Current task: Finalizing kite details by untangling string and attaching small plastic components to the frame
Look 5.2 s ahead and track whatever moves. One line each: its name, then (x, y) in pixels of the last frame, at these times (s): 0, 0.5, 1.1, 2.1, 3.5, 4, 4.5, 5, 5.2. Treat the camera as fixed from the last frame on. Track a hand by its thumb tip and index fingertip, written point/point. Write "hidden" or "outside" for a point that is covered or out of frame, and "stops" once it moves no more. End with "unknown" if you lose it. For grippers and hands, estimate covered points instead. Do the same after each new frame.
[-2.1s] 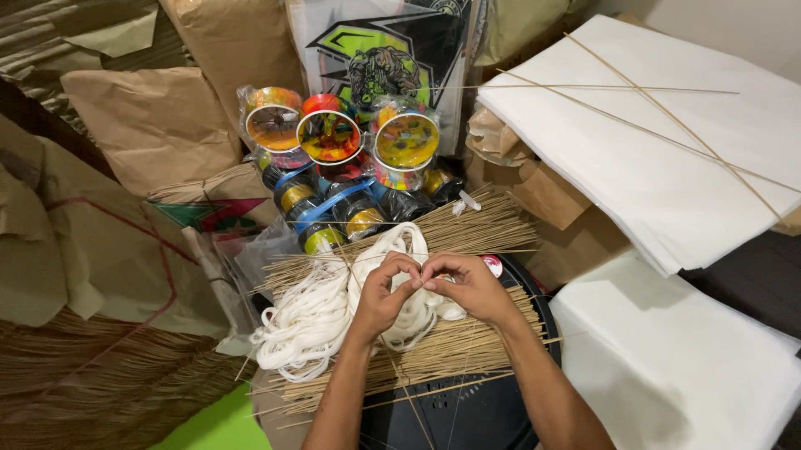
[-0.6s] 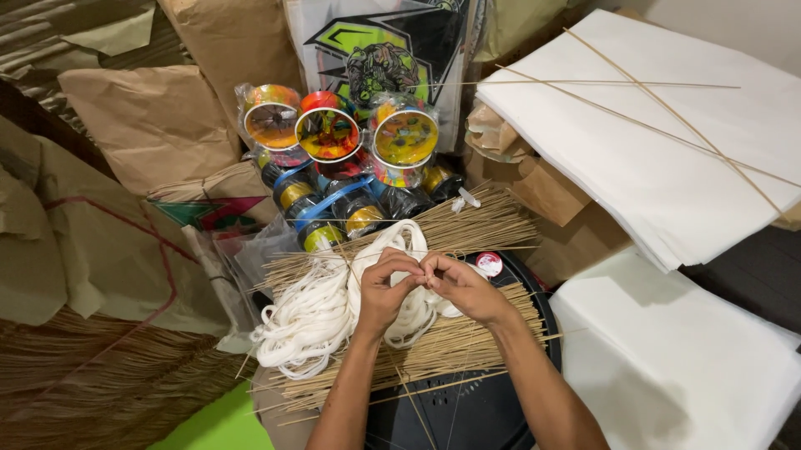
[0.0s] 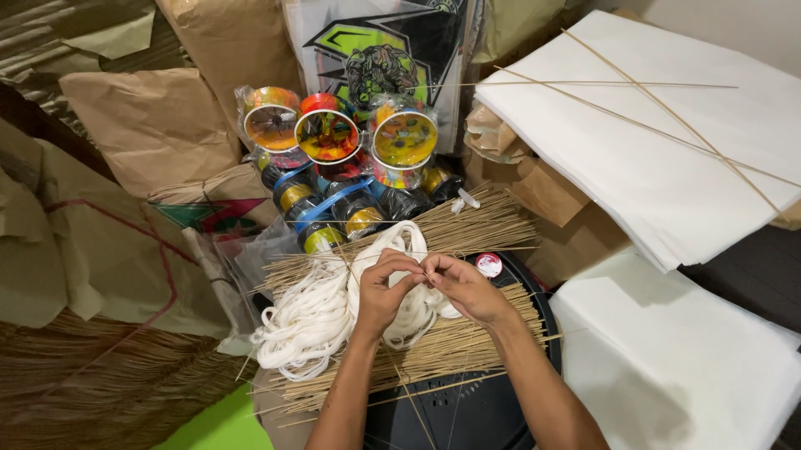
thin white thread: (424, 275) (429, 269) (431, 269) (438, 272) (438, 261) (439, 266) (465, 252) (485, 254) (486, 249)
left hand: (425, 275)/(422, 273) (433, 276)/(430, 269) (434, 274)/(433, 274) (438, 281)/(436, 283) (422, 269)/(420, 270) (425, 263)/(425, 262) (425, 260)/(424, 253) (466, 253)/(464, 230) (466, 242)/(464, 223)
right hand: (428, 279)/(429, 279) (432, 267)/(434, 267) (434, 266)/(432, 267) (442, 255)/(438, 253) (453, 250)/(449, 238) (455, 262)/(447, 265) (516, 245)/(504, 242) (516, 255)/(505, 254) (509, 259)/(499, 258)

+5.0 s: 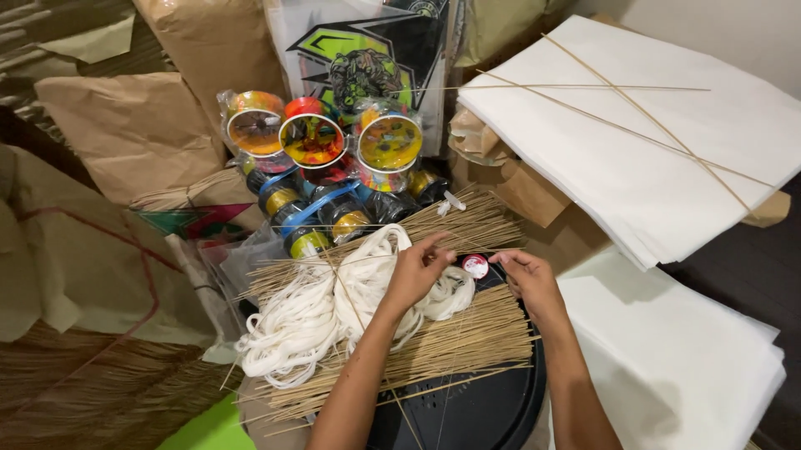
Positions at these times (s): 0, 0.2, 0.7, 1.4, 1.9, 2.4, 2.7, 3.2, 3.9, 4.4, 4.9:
thin white thread: (472, 257) (472, 252) (465, 261) (450, 254) (463, 256) (473, 254) (478, 257) (482, 262) (485, 277) stops
left hand: (453, 257)/(451, 234) (452, 246)/(450, 227) (448, 235)/(447, 232) (451, 242)/(449, 239) (439, 267)/(446, 259) (448, 260)/(451, 265) (454, 266)/(457, 267) (458, 270)/(460, 267) (455, 266)/(454, 262) (467, 278)/(465, 271) (457, 264)/(457, 266)
right hand: (502, 257)/(491, 257) (495, 262)/(485, 261) (488, 280)/(478, 280) (459, 263)/(453, 251) (477, 256)/(468, 255) (487, 252)/(480, 251) (495, 253)/(487, 251) (501, 265)/(494, 262) (494, 277)/(490, 272) stops

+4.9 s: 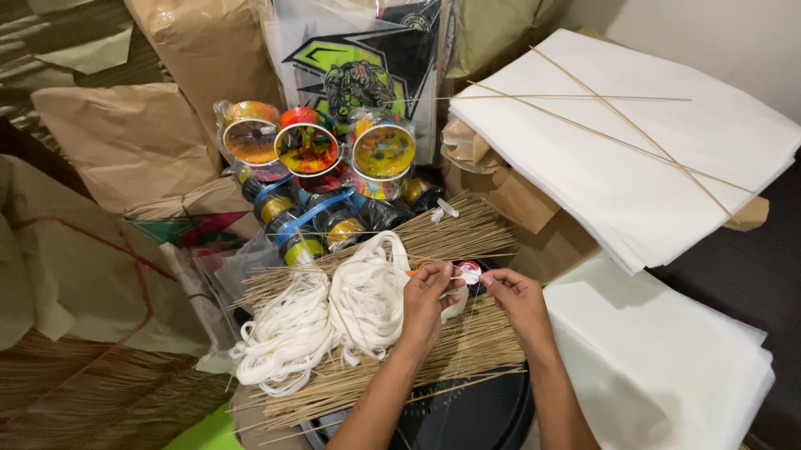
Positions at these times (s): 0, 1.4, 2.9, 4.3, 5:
left hand: (448, 267)/(449, 268) (443, 263)/(442, 262) (450, 265)/(450, 261) (455, 269)/(450, 262) (476, 269)/(472, 260)

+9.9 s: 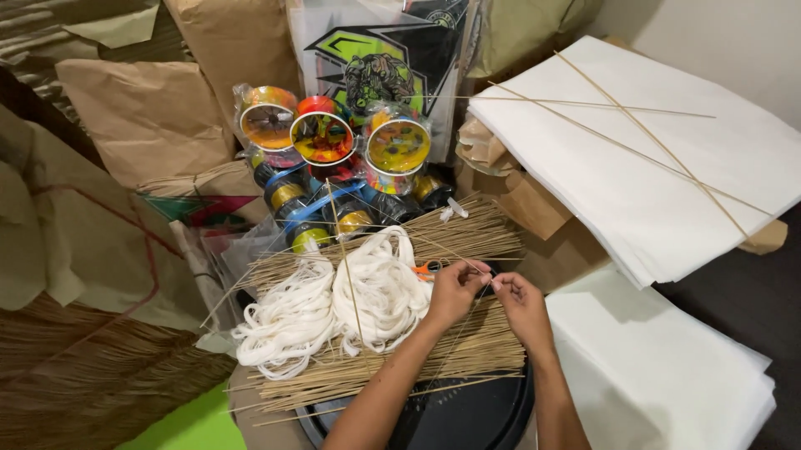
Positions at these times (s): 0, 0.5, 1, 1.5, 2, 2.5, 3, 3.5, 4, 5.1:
bamboo kite frame: (347, 265) (348, 265) (350, 266) (352, 258) (353, 254) (351, 253) (353, 254) (353, 253) (352, 252) (376, 251)
left hand: (489, 278)/(488, 268) (487, 275)/(486, 265) (467, 261)/(474, 258) (474, 269)/(474, 261) (476, 271)/(477, 258) (478, 273)/(479, 258) (479, 275)/(483, 260) (479, 274)/(481, 257) (477, 274)/(477, 255) (482, 286)/(482, 271)
right hand: (494, 283)/(491, 279) (495, 285)/(491, 283) (502, 288)/(499, 286) (506, 280)/(503, 277) (501, 288)/(497, 283) (496, 290)/(491, 283) (498, 288)/(493, 283) (497, 290)/(492, 285) (497, 298)/(490, 294) (514, 289)/(510, 281)

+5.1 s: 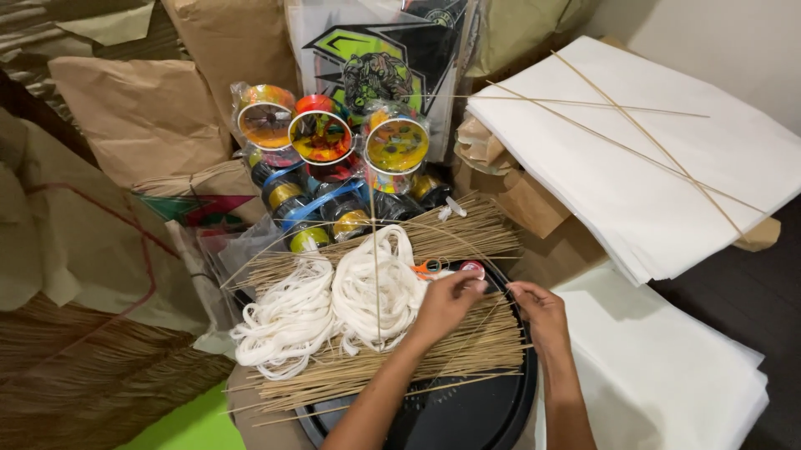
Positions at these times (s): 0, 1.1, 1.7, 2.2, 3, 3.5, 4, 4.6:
bamboo kite frame: (376, 250) (367, 229) (357, 227) (357, 225) (358, 225) (356, 226) (355, 226) (349, 240)
left hand: (481, 285)/(481, 270) (412, 206)/(415, 206) (399, 204)/(404, 202) (399, 203)/(403, 200) (403, 204)/(406, 202) (401, 204)/(405, 203) (399, 204)/(403, 200) (423, 221)/(425, 217)
right hand: (512, 288)/(509, 280) (497, 264)/(496, 257) (499, 266)/(501, 257) (504, 275)/(506, 266) (505, 280)/(505, 275) (512, 277)/(511, 273) (501, 281)/(500, 277) (499, 279)/(498, 274)

